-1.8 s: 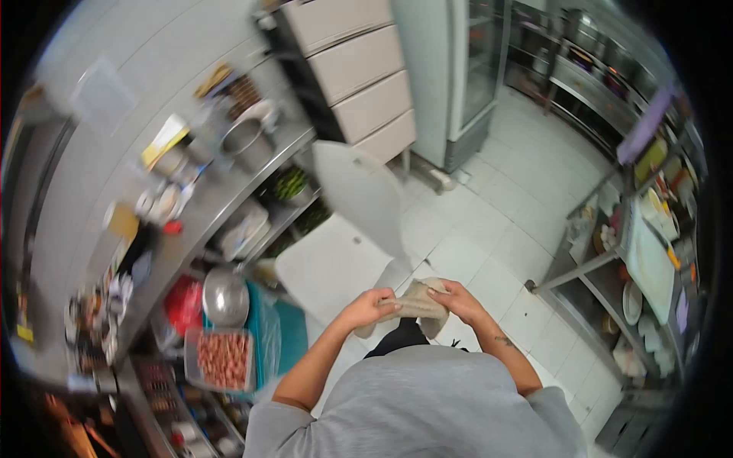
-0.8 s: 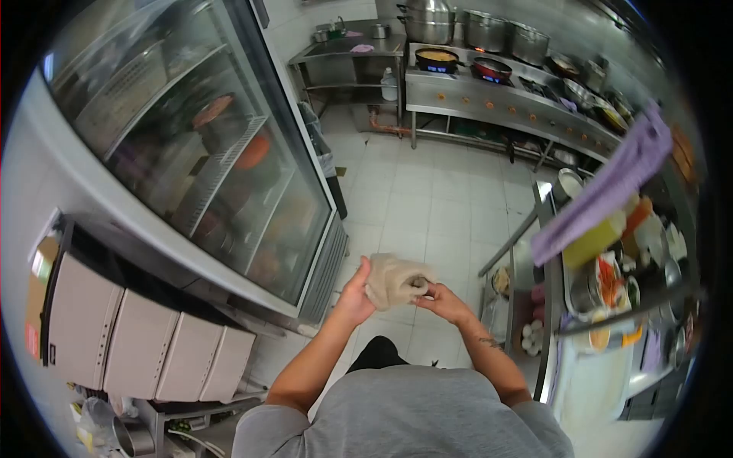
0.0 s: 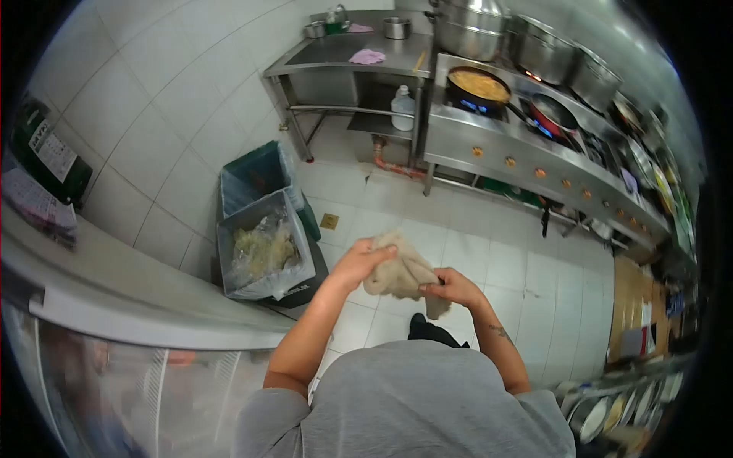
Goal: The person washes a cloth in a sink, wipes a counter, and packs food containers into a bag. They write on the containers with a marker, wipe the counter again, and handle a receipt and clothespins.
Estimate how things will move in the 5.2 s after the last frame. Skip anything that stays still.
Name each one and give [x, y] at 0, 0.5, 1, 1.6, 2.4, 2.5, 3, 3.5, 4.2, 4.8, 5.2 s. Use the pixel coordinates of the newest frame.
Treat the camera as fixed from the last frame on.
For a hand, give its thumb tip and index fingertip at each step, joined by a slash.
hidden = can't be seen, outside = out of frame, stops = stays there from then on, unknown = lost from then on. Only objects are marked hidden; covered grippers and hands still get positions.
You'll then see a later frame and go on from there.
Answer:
beige cloth: [401, 273] [331, 127] [320, 69] [302, 29] [326, 18] [326, 18] [326, 19] [323, 22] [344, 41] [335, 51] [336, 49]
faucet lever handle: hidden hidden hidden [324, 6] hidden hidden hidden [339, 20] stops
left hand: [396, 249]/[400, 249] [305, 125]/[308, 125] [318, 64]/[324, 66] [299, 28]/[301, 28] [325, 17]/[328, 16] [324, 18]/[328, 16] [324, 17]/[327, 16] [322, 21]/[324, 20] [344, 29]/[343, 30] [338, 38]/[337, 43] [340, 36]/[339, 39]
right hand: [423, 287]/[421, 287] [349, 104]/[345, 108] [331, 67]/[332, 65] [323, 25]/[323, 21] [332, 16]/[327, 7] [332, 14]/[327, 6] [330, 12]/[327, 4] [336, 25]/[340, 15] [351, 40]/[349, 44] [338, 44]/[336, 52] [341, 41]/[338, 43]

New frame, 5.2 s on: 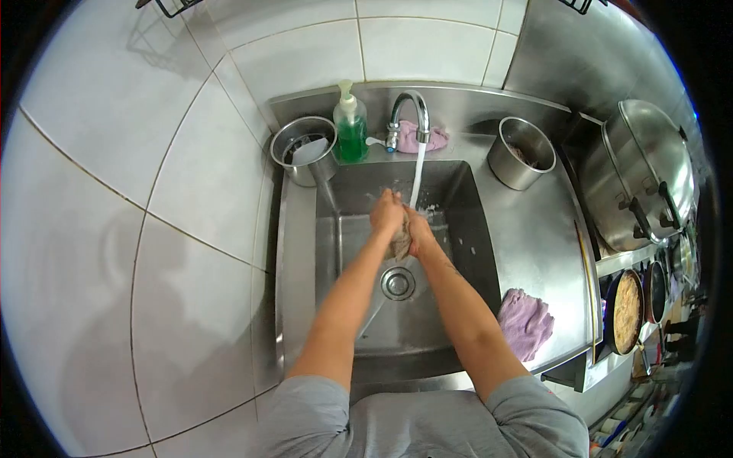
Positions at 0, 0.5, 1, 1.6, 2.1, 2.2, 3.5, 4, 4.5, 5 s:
beige cloth: [401, 238] [378, 199] [350, 156] [354, 159] [390, 258] [397, 278] hidden [398, 226] hidden hidden
left hand: [400, 194]/[392, 194] [399, 218]/[389, 207] [358, 76]/[348, 62] [371, 84]/[356, 69] [417, 236]/[413, 233] [400, 226]/[401, 229] [427, 237]/[423, 231] [395, 198]/[400, 186] [403, 222]/[399, 216] [417, 217]/[410, 212]
right hand: [404, 206]/[392, 208] [388, 210]/[373, 216] [362, 120]/[344, 124] [362, 120]/[347, 122] [402, 236]/[395, 242] [398, 234]/[388, 238] [411, 225]/[397, 226] [414, 233]/[405, 227] [409, 218]/[399, 217] [408, 220]/[406, 218]

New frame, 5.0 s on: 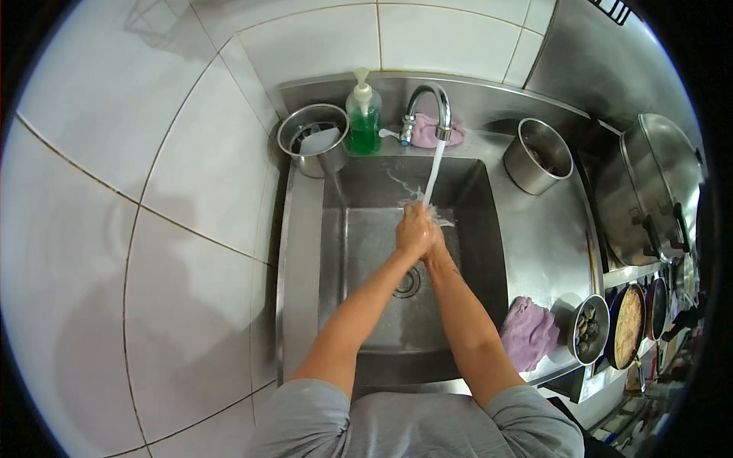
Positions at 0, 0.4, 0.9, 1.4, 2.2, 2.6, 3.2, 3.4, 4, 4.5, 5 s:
left hand: [429, 216]/[421, 210] [438, 217]/[431, 204] [426, 192]/[423, 193] [425, 210]/[414, 208] [417, 190]/[410, 195] [431, 216]/[425, 210] [428, 234]/[420, 225] [405, 217]/[399, 219] [429, 215]/[424, 202] [431, 221]/[430, 210] [422, 193]/[415, 192]
right hand: [419, 217]/[416, 215] [434, 209]/[420, 207] [430, 214]/[416, 221] [427, 209]/[415, 211] [414, 220]/[405, 224] [423, 201]/[407, 206] [419, 218]/[408, 219] [416, 220]/[409, 221] [425, 201]/[410, 206] [421, 217]/[414, 216] [420, 222]/[416, 227]

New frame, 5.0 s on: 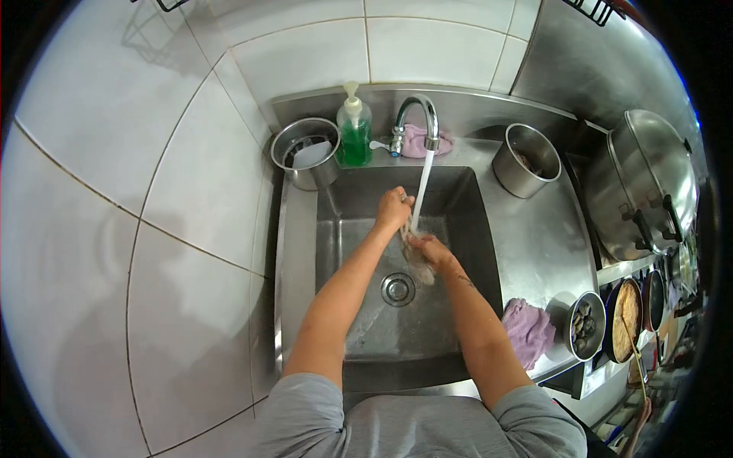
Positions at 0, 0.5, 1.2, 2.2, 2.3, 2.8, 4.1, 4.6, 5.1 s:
beige cloth: [417, 254] [412, 254] hidden [402, 257] [399, 254] [407, 263] [386, 314] [388, 432] outside
faucet lever handle: [379, 145] [379, 145] [379, 145] [379, 145] [394, 141] [392, 141] [392, 141] [392, 141] hidden
left hand: [413, 202]/[406, 201] [414, 206]/[419, 204] [412, 240]/[403, 237] [392, 152]/[385, 144] [399, 159]/[394, 137] [399, 277]/[395, 254] [394, 322]/[387, 323] [376, 349]/[370, 348] [327, 437]/[300, 436]
right hand: [413, 231]/[409, 235] [405, 233]/[405, 230] [406, 243]/[406, 236] [399, 241]/[410, 239] [396, 244]/[408, 243] [425, 245]/[412, 246] [366, 282]/[371, 300] [353, 306]/[359, 323] [265, 450]/[282, 456]

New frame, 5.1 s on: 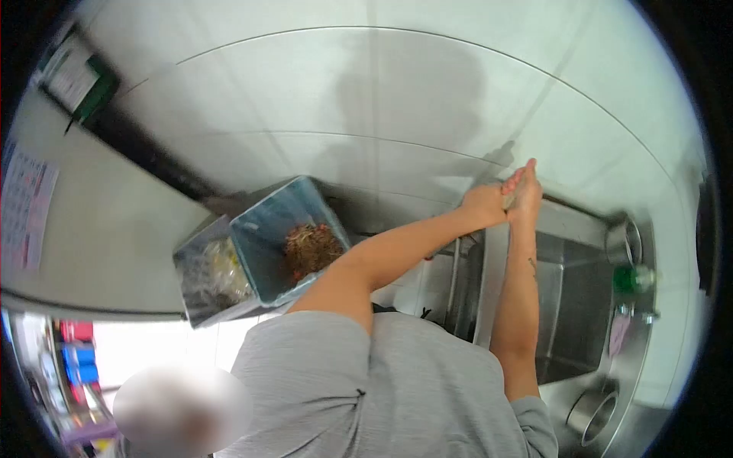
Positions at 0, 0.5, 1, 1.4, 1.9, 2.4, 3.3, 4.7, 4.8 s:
beige cloth: [366, 254] [255, 224] [189, 283] [173, 315] [156, 352] [106, 347] [84, 364] [55, 324] [54, 324]
left hand: [505, 220]/[499, 196] [257, 268]/[245, 260] [167, 293]/[183, 288] [146, 330]/[155, 332] [140, 360]/[143, 356] [96, 371]/[89, 356] [80, 384]/[76, 383] [44, 319]/[43, 318] [44, 316]/[45, 314]
right hand: [524, 165]/[516, 177] [229, 204]/[234, 208] [156, 280]/[147, 273] [157, 303]/[151, 301] [133, 344]/[127, 339] [91, 357]/[91, 353] [66, 347]/[64, 351] [44, 318]/[45, 323] [44, 313]/[46, 318]

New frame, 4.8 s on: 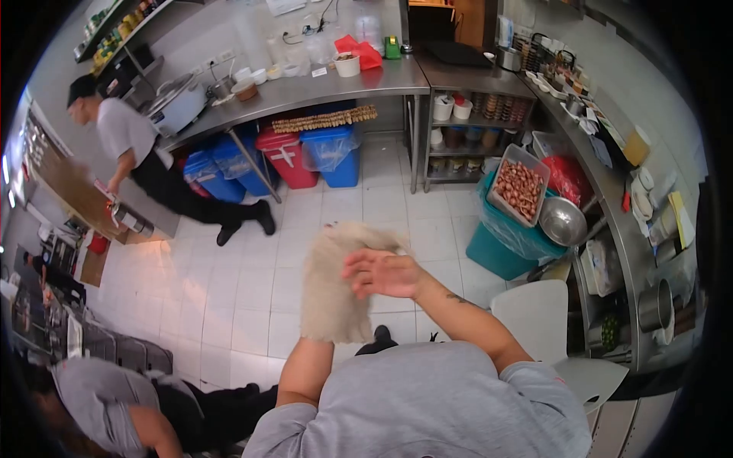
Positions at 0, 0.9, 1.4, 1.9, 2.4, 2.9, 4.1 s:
beige cloth: [339, 281] [353, 126] [323, 87] stops
clear round plastic lid: hidden hidden hidden hidden hidden [337, 41] [348, 54]
left hand: [356, 244]/[361, 234] [344, 101]/[341, 99] [317, 44]/[318, 44] [341, 37]/[341, 38] [331, 17]/[331, 19] [334, 49]/[336, 45] [333, 17]/[332, 18]
right hand: [381, 256]/[348, 258] [347, 86]/[339, 97] [364, 63]/[365, 62] [367, 54]/[367, 51] [368, 54]/[369, 55] [364, 52]/[362, 56] [364, 50]/[362, 50]

